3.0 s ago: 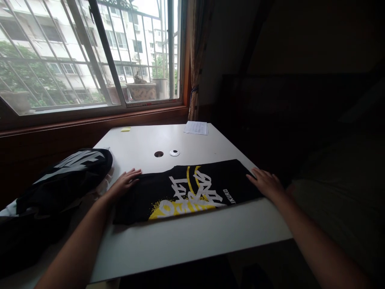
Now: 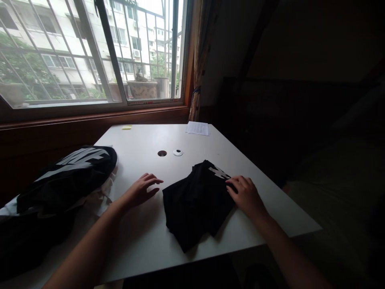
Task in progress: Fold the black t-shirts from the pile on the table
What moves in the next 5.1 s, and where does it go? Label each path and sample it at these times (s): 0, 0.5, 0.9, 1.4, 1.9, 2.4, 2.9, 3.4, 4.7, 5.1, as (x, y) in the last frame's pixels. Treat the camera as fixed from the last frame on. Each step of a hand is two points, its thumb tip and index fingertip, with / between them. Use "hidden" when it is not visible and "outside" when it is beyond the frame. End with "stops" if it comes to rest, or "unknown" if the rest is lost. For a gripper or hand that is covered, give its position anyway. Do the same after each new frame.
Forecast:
black t-shirt with white and yellow print: (197, 203) (200, 203) (200, 203) (201, 203) (199, 201) (196, 199) (194, 199) (190, 204) (189, 211) (188, 211)
left hand: (159, 189)/(164, 184) (188, 208)/(199, 192) (185, 199)/(201, 187) (186, 202)/(198, 190) (176, 180)/(181, 179) (166, 176)/(167, 174) (166, 189)/(165, 179) (161, 193)/(168, 184) (204, 166)/(199, 166) (199, 161)/(196, 162)
right hand: (229, 187)/(225, 183) (215, 211)/(207, 195) (212, 211)/(204, 192) (217, 240)/(212, 223) (226, 223)/(221, 221) (214, 226)/(211, 223) (193, 246)/(192, 244) (200, 232)/(196, 231) (209, 201)/(207, 185) (209, 202)/(206, 185)

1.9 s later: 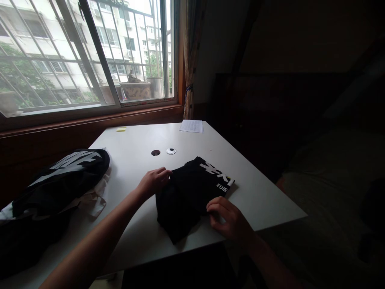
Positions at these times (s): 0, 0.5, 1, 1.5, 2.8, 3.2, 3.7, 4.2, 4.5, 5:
black t-shirt with white and yellow print: (191, 196) (187, 194) (186, 195) (183, 200) (186, 205) stops
left hand: (167, 177)/(172, 176) (155, 174)/(157, 172) (157, 186)/(156, 177) (152, 191)/(159, 182) (195, 163)/(191, 163) (191, 158)/(188, 159) (190, 163)/(186, 164) (196, 159)/(196, 158) (194, 161)/(192, 162) (197, 157)/(197, 157)
right hand: (213, 214)/(207, 213) (199, 218)/(194, 215) (181, 237)/(180, 236) (187, 224)/(184, 224) (200, 196)/(197, 180) stops

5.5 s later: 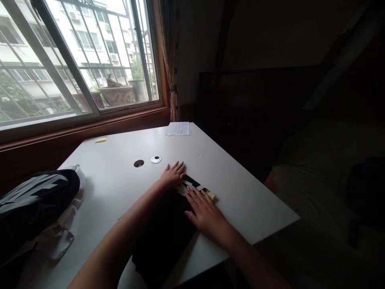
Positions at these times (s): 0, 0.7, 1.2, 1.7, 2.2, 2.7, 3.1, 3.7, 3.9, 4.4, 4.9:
black t-shirt with white and yellow print: (168, 224) (167, 223) (166, 223) (161, 207) (150, 195) (143, 194) (141, 192) (140, 193) (139, 194) (141, 192) (141, 191)
left hand: (185, 175)/(186, 166) (173, 176)/(178, 168) (152, 216)/(159, 201) (140, 249)/(145, 252) (118, 204)/(119, 196) (123, 186)/(122, 173) (145, 227)/(146, 219) (136, 225)/(139, 225) (135, 224)/(137, 224) (137, 229)/(141, 223) (128, 225)/(133, 222)
right hand: (188, 211)/(185, 194) (188, 211)/(185, 193) (191, 201)/(185, 195) (178, 179)/(178, 177) (179, 183)/(177, 178) (175, 200)/(170, 198) (176, 213)/(176, 208) (175, 212)/(174, 211) (173, 215)/(173, 209) (174, 210)/(169, 212) (176, 199)/(175, 200)

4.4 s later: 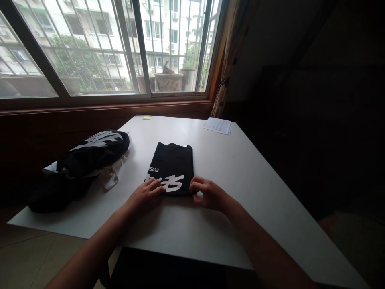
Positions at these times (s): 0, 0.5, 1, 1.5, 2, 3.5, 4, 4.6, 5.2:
black t-shirt with white and yellow print: (171, 169) (172, 167) (172, 167) (171, 168) (170, 170) (171, 172) (172, 173) (192, 180) (204, 180)
left hand: (160, 196)/(165, 193) (155, 189)/(160, 189) (156, 187)/(160, 186) (153, 191)/(155, 191) (153, 195)/(156, 196) (167, 203)/(177, 193) (157, 187)/(159, 176) (157, 189)/(164, 188) (162, 178)/(166, 169)
right hand: (196, 196)/(192, 195) (201, 187)/(200, 187) (190, 199)/(191, 192) (193, 201)/(195, 197) (196, 197)/(195, 194) (186, 195)/(179, 183) (194, 190)/(190, 188) (217, 182)/(213, 179) (236, 177)/(242, 178)

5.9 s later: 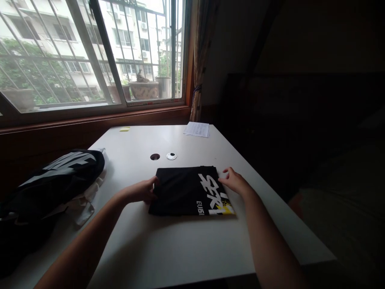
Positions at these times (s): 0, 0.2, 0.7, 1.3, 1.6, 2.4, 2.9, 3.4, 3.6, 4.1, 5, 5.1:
black t-shirt with white and yellow print: (189, 191) (184, 200) (172, 205) (151, 201) (177, 213) (185, 217) (184, 215) (182, 212) (183, 203) (183, 179) (188, 179) (188, 179)
left hand: (157, 199)/(161, 186) (153, 196)/(150, 195) (169, 179)/(169, 170) (140, 183)/(142, 174) (158, 201)/(160, 188) (150, 177)/(151, 179) (148, 178)/(149, 179) (147, 178)/(147, 179) (145, 178)/(146, 180) (147, 187)/(151, 186) (152, 186)/(153, 189) (150, 185)/(151, 189)
right hand: (219, 179)/(223, 173) (213, 181)/(212, 180) (200, 189)/(195, 176) (193, 191)/(189, 185) (194, 184)/(192, 179) (198, 183)/(195, 181) (197, 185)/(195, 185) (153, 247)/(161, 234) (171, 234)/(167, 227) (210, 198)/(205, 199) (175, 195)/(173, 196) (175, 196)/(172, 198)

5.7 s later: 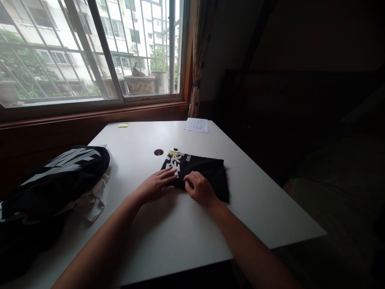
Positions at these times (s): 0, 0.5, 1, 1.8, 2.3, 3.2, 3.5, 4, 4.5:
black t-shirt with white and yellow print: (196, 172) (196, 172) (195, 174) (200, 176) (221, 182) (226, 185) (226, 187) (226, 187) (238, 178)
left hand: (172, 187)/(179, 178) (171, 193)/(181, 183) (176, 201)/(187, 183) (178, 197)/(186, 181) (173, 189)/(177, 174) (173, 188)/(178, 178) (173, 188)/(178, 178) unknown
right hand: (188, 182)/(185, 183) (191, 180)/(195, 187) (191, 175)/(192, 165) (212, 167)/(217, 160) (237, 183)/(249, 179) (219, 187)/(216, 175) (217, 191)/(213, 177) (196, 189)/(193, 176) (207, 172)/(207, 163)

